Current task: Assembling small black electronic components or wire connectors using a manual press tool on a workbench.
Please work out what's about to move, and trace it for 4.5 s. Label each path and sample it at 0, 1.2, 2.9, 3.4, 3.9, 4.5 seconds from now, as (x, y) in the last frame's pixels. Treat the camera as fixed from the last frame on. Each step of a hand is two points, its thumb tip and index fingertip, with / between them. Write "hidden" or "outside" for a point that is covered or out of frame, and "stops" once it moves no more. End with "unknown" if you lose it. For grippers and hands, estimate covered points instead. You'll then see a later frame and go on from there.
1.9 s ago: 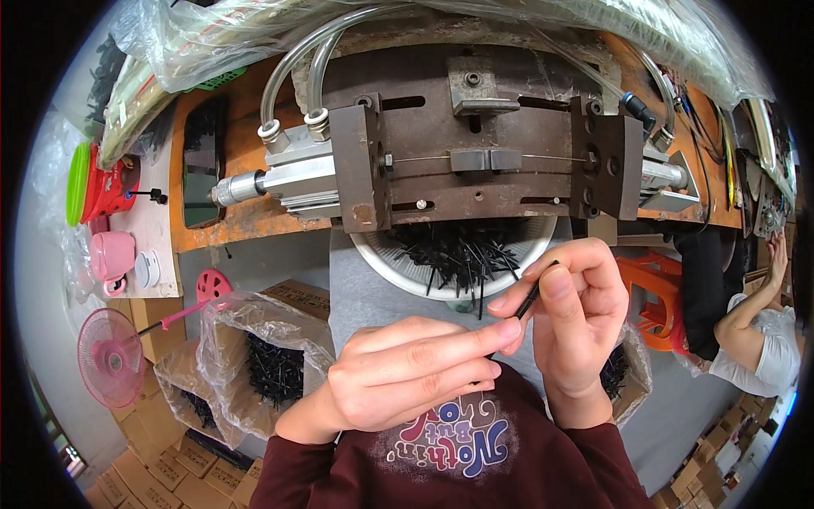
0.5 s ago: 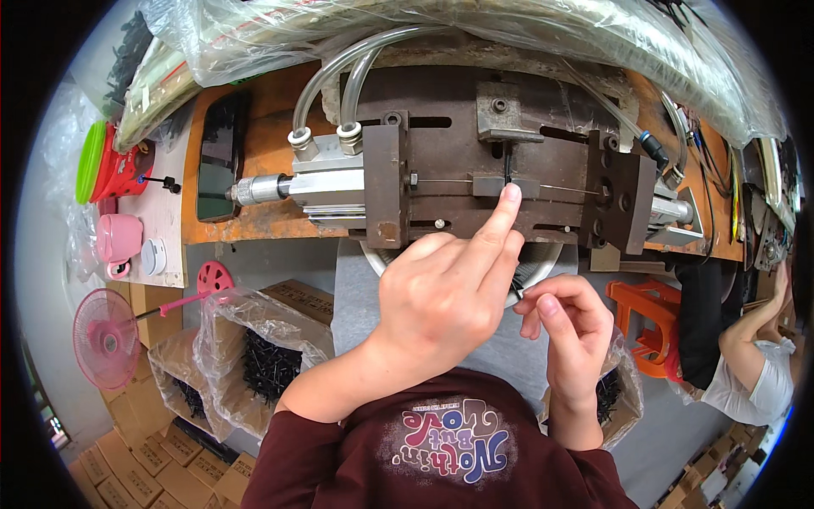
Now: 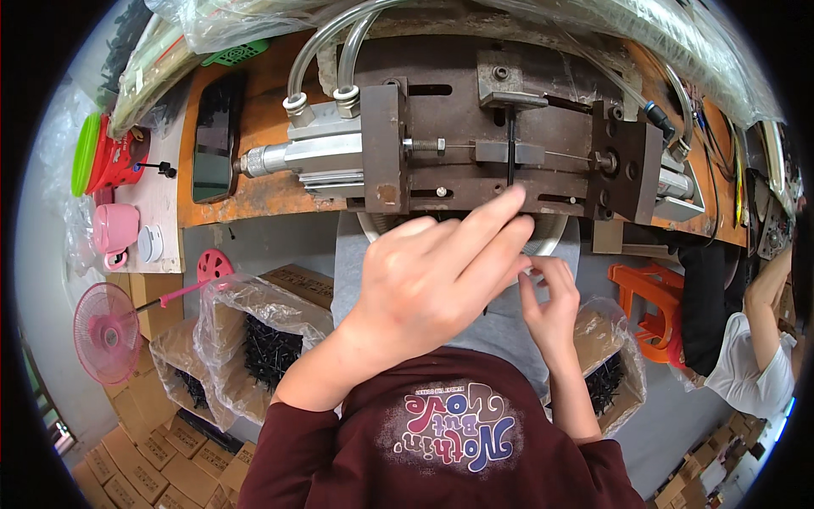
left hand: (503, 253)/(507, 230) (234, 227)/(216, 213) (186, 172)/(158, 151) outside/(570, 457) unknown
right hand: (528, 279)/(528, 261) (507, 258)/(519, 224) outside outside outside outside

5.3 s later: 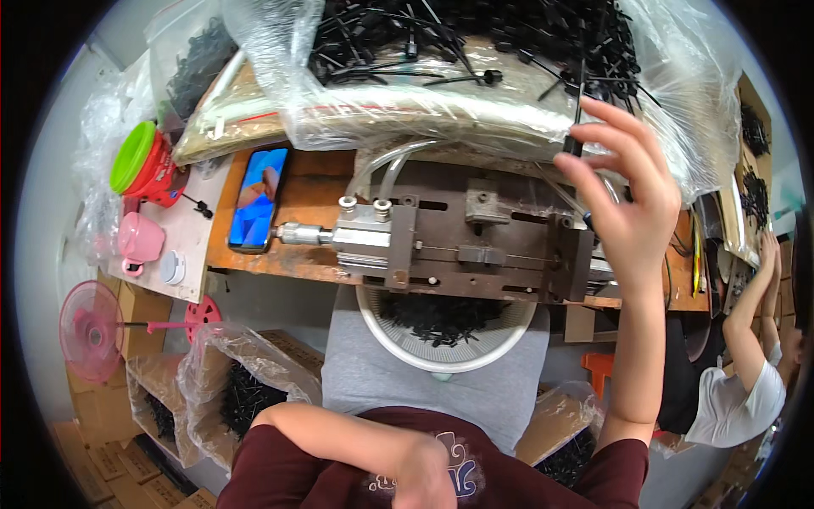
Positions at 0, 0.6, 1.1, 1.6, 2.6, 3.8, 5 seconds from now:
black plastic applicator wand: (577, 121) (490, 252) (482, 245) (483, 252) (523, 315) (515, 304) (204, 203)
black plastic applicator wand: (464, 79) (485, 78) (518, 56) (496, 150) (483, 246) hidden hidden
left hand: (510, 434)/(543, 422) (478, 81)/(484, 50) (497, 56)/(508, 50) (477, 216)/(502, 176) (471, 314)/(477, 293) (494, 366)/(495, 366) (209, 219)/(198, 214)
right hand: (566, 160)/(578, 135) (487, 322)/(493, 306) (479, 315)/(483, 301) (481, 317)/(480, 298) (502, 356)/(522, 336) (589, 218)/(579, 235) (576, 295)/(571, 276)

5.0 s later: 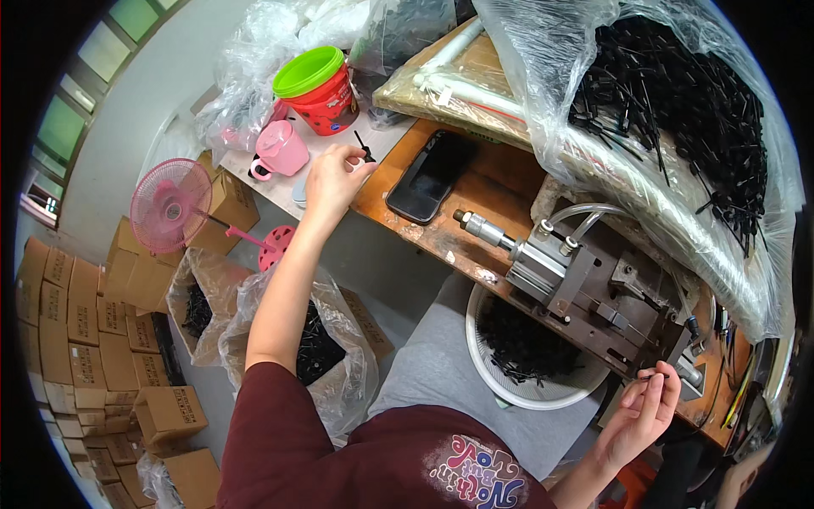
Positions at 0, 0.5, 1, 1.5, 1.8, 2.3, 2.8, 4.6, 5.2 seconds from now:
black plastic applicator wand: (364, 148) (383, 134) stops
black plastic applicator wand: hidden (356, 164) (540, 333) (586, 384) (588, 383) (586, 380) (582, 383) (624, 308) hidden
bunch of black applicator wands: hidden hidden hidden hidden hidden hidden hidden (683, 189) (672, 174)
left hand: (370, 165)/(358, 155) (355, 178)/(349, 169) (508, 370)/(528, 339) (531, 414)/(553, 402) (534, 413)/(552, 400) (532, 412)/(550, 399) (530, 414)/(551, 400) (588, 371)/(603, 353) outside
right hand: (659, 379)/(661, 362) (640, 376)/(641, 361) (591, 357)/(588, 344) (626, 358)/(603, 359) (622, 360)/(602, 359) (615, 364)/(603, 356) (608, 367)/(598, 357) (691, 202)/(693, 179) (691, 201)/(689, 186)

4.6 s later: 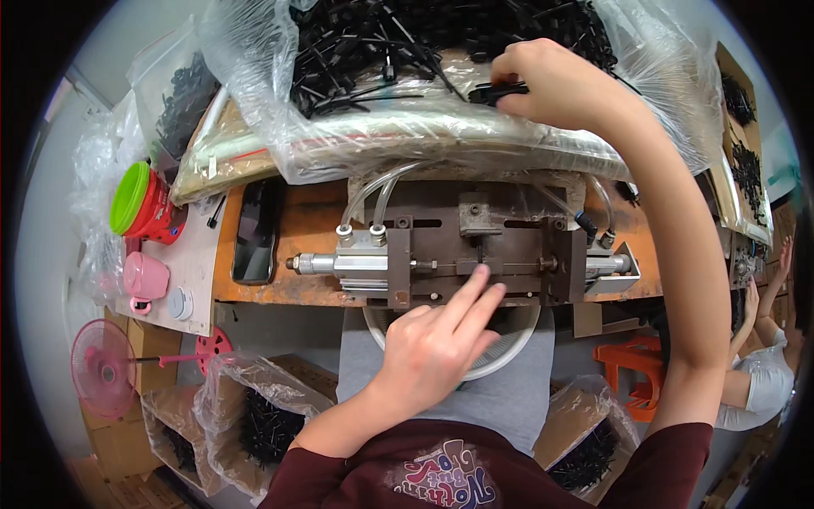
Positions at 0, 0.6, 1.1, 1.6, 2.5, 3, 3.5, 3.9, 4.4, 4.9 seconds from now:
bunch of black applicator wands: (499, 92) (481, 85) (472, 88) (481, 94) (483, 74) (511, 77) (551, 46) (558, 117) (533, 291) (525, 335)
left hand: (488, 333)/(490, 311) outside unknown
right hand: (514, 99)/(506, 76) (516, 98)/(507, 85) (488, 76)/(491, 79) (511, 88)/(510, 85) (513, 76)/(485, 62) (513, 90)/(510, 65) (525, 59)/(529, 49) (540, 135)/(540, 112) (504, 296)/(514, 273) (548, 331)/(532, 313)

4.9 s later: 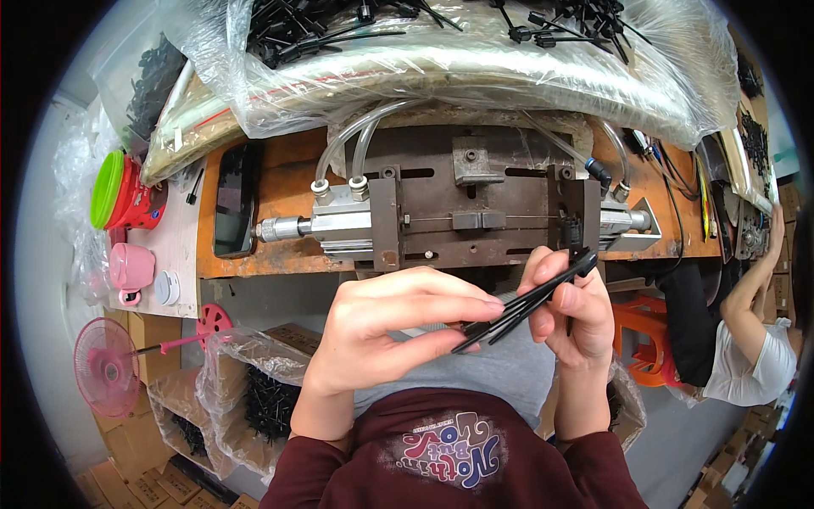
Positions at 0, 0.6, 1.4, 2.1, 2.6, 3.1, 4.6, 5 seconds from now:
bunch of black applicator wands: (534, 299) (599, 285) (562, 285) (569, 291) (568, 290) (557, 290) (610, 253) (578, 257)
black plastic applicator wand: hidden hidden hidden (480, 220) (481, 214) (471, 305) (503, 297) (503, 297)
black plastic applicator wand: hidden hidden hidden (567, 333) (564, 332) (539, 331) (481, 209) (482, 209)
left hand: (466, 350)/(483, 306) (480, 292)/(483, 270) (528, 349)/(527, 298) (477, 289)/(481, 266) (475, 286)/(479, 263) (491, 367)/(486, 276) (463, 280)/(479, 263) (465, 280)/(482, 264)
right hand: (560, 295)/(541, 273) (589, 301)/(599, 278) (540, 298)/(554, 273) (556, 280)/(572, 255) (561, 279)/(574, 255) (546, 278)/(558, 253) (578, 302)/(616, 273) (539, 303)/(570, 283)

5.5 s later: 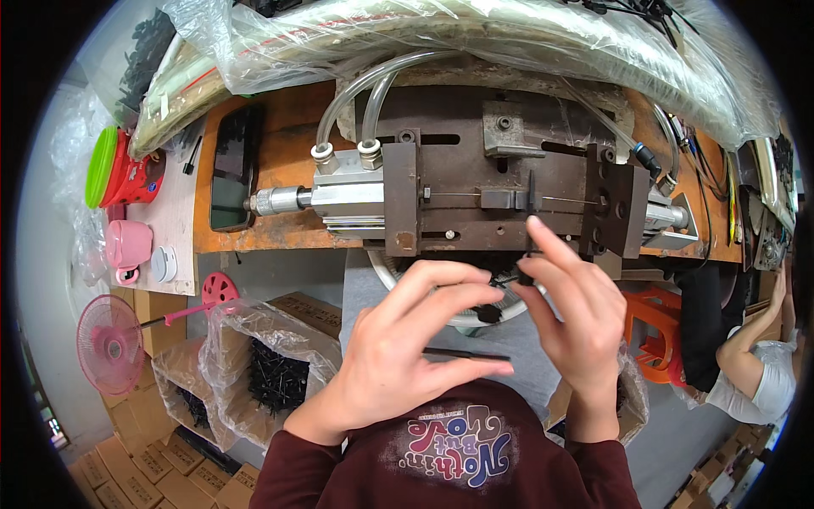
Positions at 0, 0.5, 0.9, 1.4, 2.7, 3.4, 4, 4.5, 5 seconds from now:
bunch of black applicator wands: (530, 223) (510, 193) (507, 214) hidden hidden hidden hidden hidden hidden
black plastic applicator wand: (464, 355) (452, 291) (470, 305) (498, 310) hidden (203, 215) (520, 321) stops
left hand: (497, 354)/(489, 305) (441, 303)/(479, 317) (455, 313)/(492, 342) (485, 333)/(497, 357) (152, 183)/(150, 174) (220, 238)/(201, 217) (476, 372)/(497, 352) (474, 370)/(487, 352) (476, 376)/(490, 356)
right hand: (530, 282)/(539, 266) (515, 273)/(518, 259) (502, 286)/(502, 257) (520, 271)/(509, 267) (659, 266)/(645, 249) (591, 283)/(588, 266) (571, 245)/(542, 259) (563, 253)/(530, 261) (559, 276)/(532, 278)

